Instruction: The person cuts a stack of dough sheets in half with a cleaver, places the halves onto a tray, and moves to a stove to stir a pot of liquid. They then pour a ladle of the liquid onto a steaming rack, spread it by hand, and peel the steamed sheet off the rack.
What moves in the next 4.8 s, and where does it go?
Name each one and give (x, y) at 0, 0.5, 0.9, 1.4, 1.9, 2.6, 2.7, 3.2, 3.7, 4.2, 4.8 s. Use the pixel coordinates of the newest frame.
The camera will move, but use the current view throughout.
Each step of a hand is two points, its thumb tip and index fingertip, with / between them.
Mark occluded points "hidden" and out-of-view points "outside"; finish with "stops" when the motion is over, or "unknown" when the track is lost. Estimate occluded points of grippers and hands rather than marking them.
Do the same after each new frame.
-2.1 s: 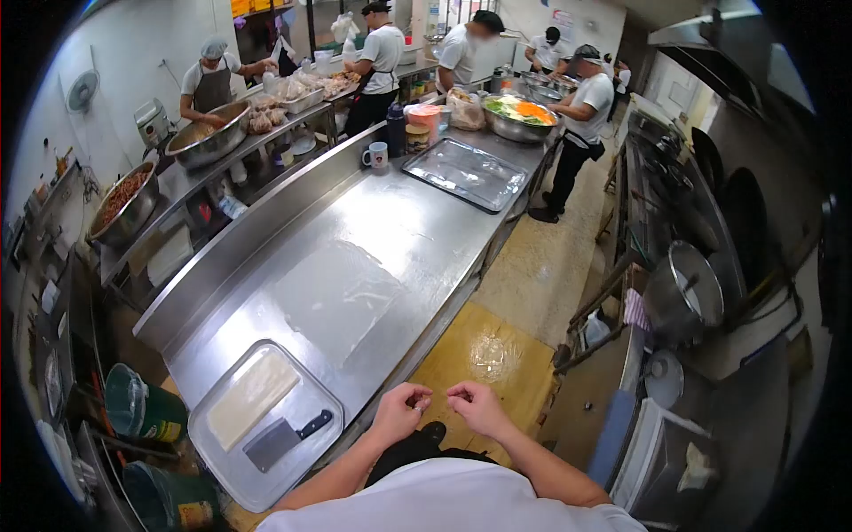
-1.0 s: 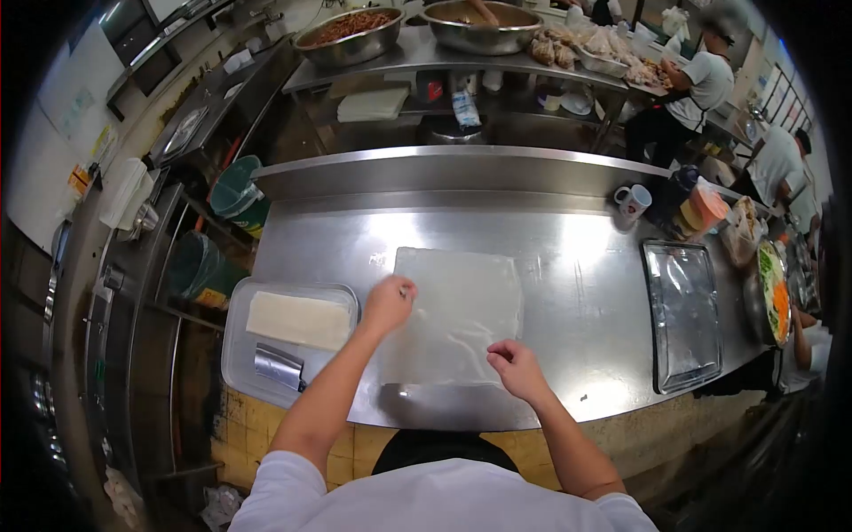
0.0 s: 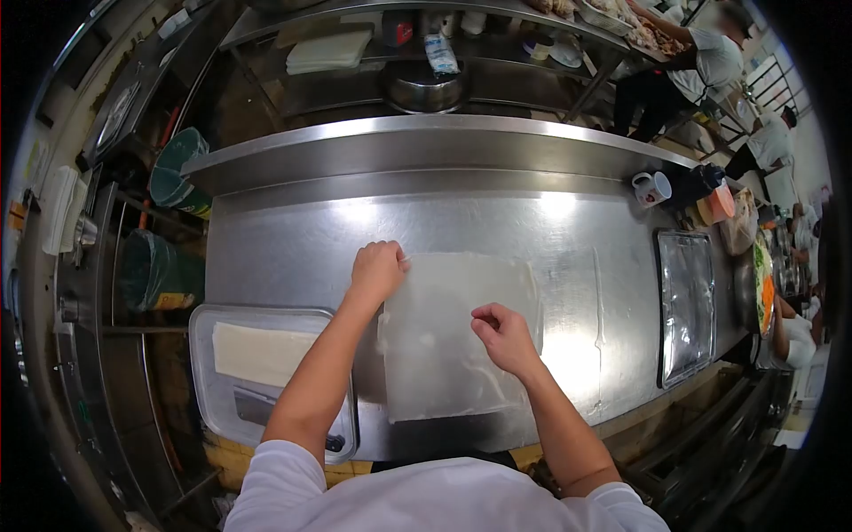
thin translucent dough sheet: (458, 335) (455, 341) (458, 337) (457, 336) (458, 336) (458, 358) (459, 360) (453, 361) (464, 356) (457, 361) (460, 355)
left hand: (403, 261)/(397, 257) (414, 266)/(404, 263) (406, 261)/(398, 259) (409, 264)/(398, 263) (406, 265)/(399, 264) (382, 380)/(386, 376) (384, 381)/(387, 377) (382, 366)/(380, 362) (391, 318)/(390, 310) (403, 330)/(398, 328) (405, 328)/(397, 325)
right hand: (475, 321)/(475, 315) (425, 241)/(421, 225) (496, 271)/(492, 267) (531, 274)/(528, 270) (539, 272)/(539, 270) (550, 370)/(547, 360) (537, 365)/(538, 348) (501, 345)/(523, 316) (387, 355)/(403, 319) (443, 317)/(447, 292) (532, 323)/(519, 317)

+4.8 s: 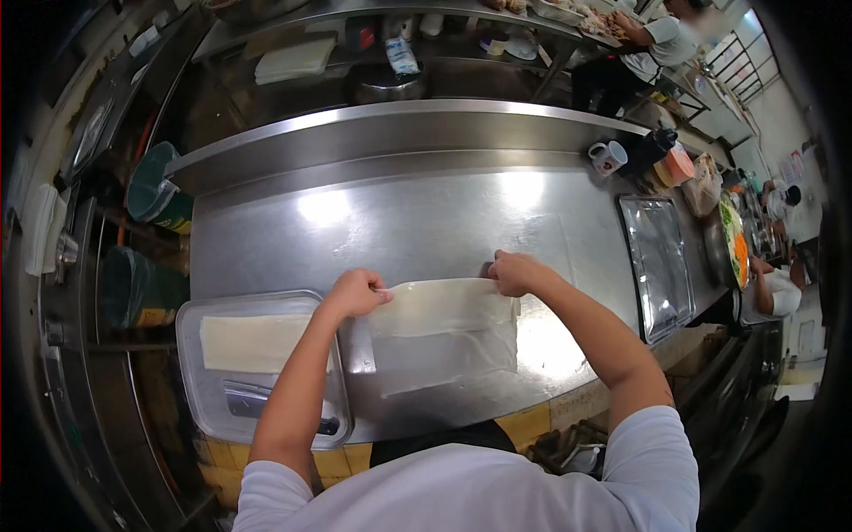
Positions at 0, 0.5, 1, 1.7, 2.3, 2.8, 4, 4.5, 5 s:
thin translucent dough sheet: (442, 327) (448, 334) (462, 352) (460, 391) (448, 385) (449, 389) (605, 426) (350, 439) (235, 360)
left hand: (387, 295)/(379, 295) (387, 304)/(380, 298) (386, 339)/(377, 330) (380, 426)/(382, 419) (368, 389)/(360, 377) (392, 383)/(385, 384) (689, 450)/(672, 450) (253, 403)/(254, 406) (187, 339)/(190, 341)
right hand: (507, 281)/(494, 279) (518, 287)/(514, 287) (540, 316)/(539, 313) (533, 396)/(528, 385) (388, 365)/(390, 356) (429, 380)/(429, 369) (584, 401)/(570, 380) (426, 434)/(414, 418) (292, 360)/(289, 339)

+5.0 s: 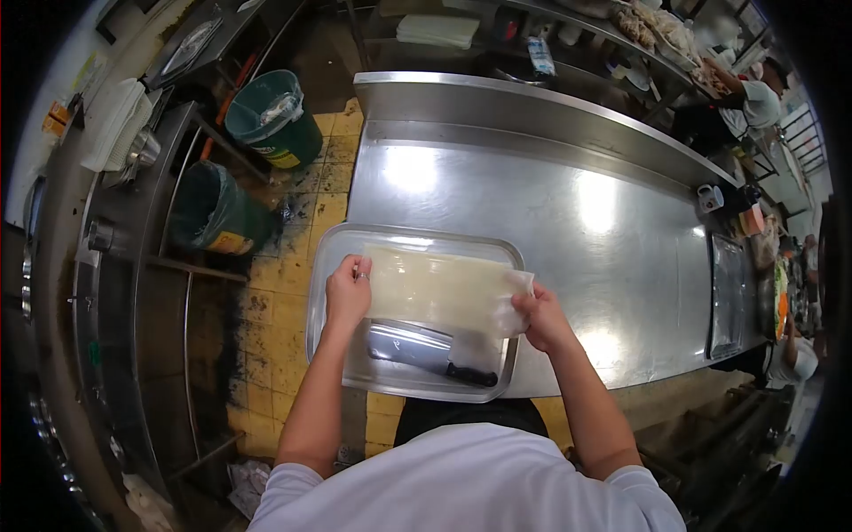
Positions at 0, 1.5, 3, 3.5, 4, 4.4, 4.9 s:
thin translucent dough sheet: (443, 291) (428, 284) stops
cleaver with black handle: (426, 352) (426, 352) (431, 315) (425, 311) stops
left hand: (367, 260)/(363, 264) (346, 289)/(333, 276) (327, 273)/(321, 259) (320, 261)/(316, 249) (329, 253)/(325, 241) (338, 247)/(334, 236) (443, 253)/(444, 242)
right hand: (513, 299)/(505, 280) (509, 314)/(516, 303) (433, 339)/(422, 346) (424, 335)/(415, 342) (425, 332)/(414, 339) (426, 330)/(417, 337) (425, 332)/(412, 342)

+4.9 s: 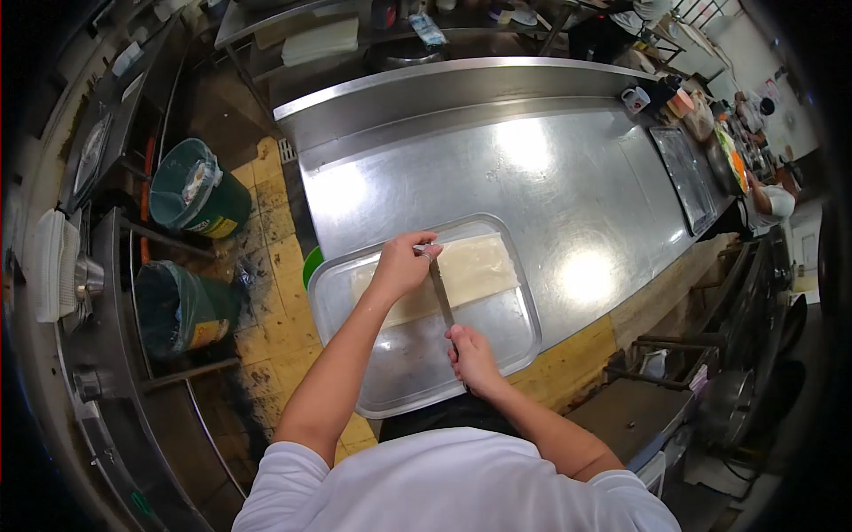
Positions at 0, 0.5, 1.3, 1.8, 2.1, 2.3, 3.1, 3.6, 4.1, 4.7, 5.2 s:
cleaver with black handle: (445, 303) (444, 300) (439, 360) (447, 357) stops
half stack of dough sheets: hidden hidden (470, 274) (476, 269) (476, 267) (478, 267) (484, 273) (502, 310) (544, 358) (659, 372) (721, 368)
half stack of dough sheets: hidden hidden (396, 294) (407, 287) (400, 291) (399, 291) (398, 292) (399, 293) (411, 312) (588, 328) (687, 331)
left hand: (438, 248)/(431, 238) (431, 241)/(424, 230) (379, 304)/(375, 292) (390, 272)/(385, 261) (398, 267)/(382, 259) (402, 276)/(378, 268) (402, 289)/(389, 271) (402, 295)/(392, 281) (411, 314)/(409, 304) (593, 330)/(586, 320) (691, 332)/(684, 326)
right hand: (454, 328)/(446, 343) (451, 319)/(443, 333) (477, 369)/(471, 352) (467, 250)/(464, 241) (466, 262)/(467, 252) (472, 269)/(468, 263) (489, 275)/(469, 275) (515, 315)/(495, 308) (551, 359)/(532, 345) (651, 373)/(640, 355) (712, 371)/(706, 360)

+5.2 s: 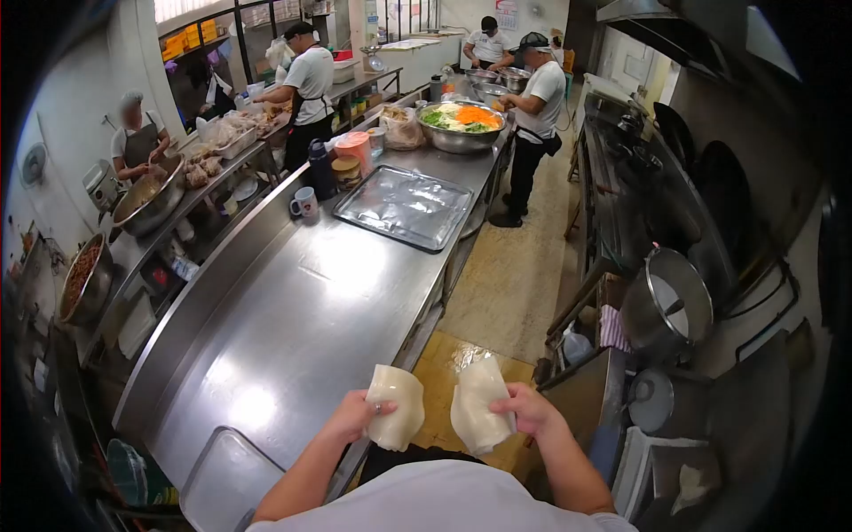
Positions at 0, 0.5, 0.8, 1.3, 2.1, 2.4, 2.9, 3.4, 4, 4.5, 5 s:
half stack of dough sheets: (482, 404) (499, 272) (480, 210) (439, 172) (375, 185) (358, 196) (362, 203) stops
half stack of dough sheets: (394, 407) (446, 286) (436, 234) (412, 208) (388, 209) (387, 220) (388, 220) (395, 218) (403, 187) (416, 175) (391, 163)
left hand: (396, 406)/(397, 400) (448, 283)/(448, 284) (441, 231)/(439, 235) (415, 204)/(411, 210) (389, 206)/(388, 213) (390, 217)/(387, 224) (391, 217)/(388, 223) (397, 215)/(394, 221) (403, 185)/(402, 190) (410, 172)/(410, 178) (389, 162)/(388, 167)
right hand: (492, 406)/(478, 396) (511, 274)/(500, 272) (491, 211)/(483, 213) (445, 170)/(436, 173) (377, 179)/(370, 183) (363, 188)/(356, 192) (366, 194)/(358, 197) (376, 197)/(373, 197) (407, 178)/(407, 193) (417, 167)/(416, 172) (395, 156)/(390, 159)

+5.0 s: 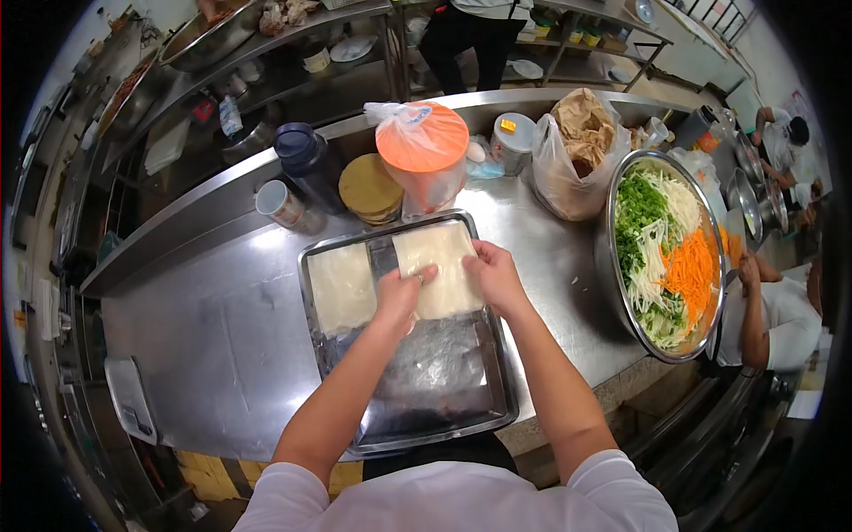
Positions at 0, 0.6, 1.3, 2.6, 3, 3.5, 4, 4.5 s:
left hand: (435, 268)/(433, 265) (436, 257)/(433, 252) (433, 267)/(423, 258) (428, 271)/(430, 265) (431, 281)/(416, 270) (435, 280)/(427, 280) (444, 279)/(435, 277) (436, 275)/(433, 272)
right hand: (463, 260)/(457, 249) (466, 250)/(466, 237) (490, 308)/(501, 292) (465, 270)/(459, 270) (466, 308)/(466, 305) (472, 339)/(476, 330) (475, 351)/(478, 343) (465, 282)/(458, 278)

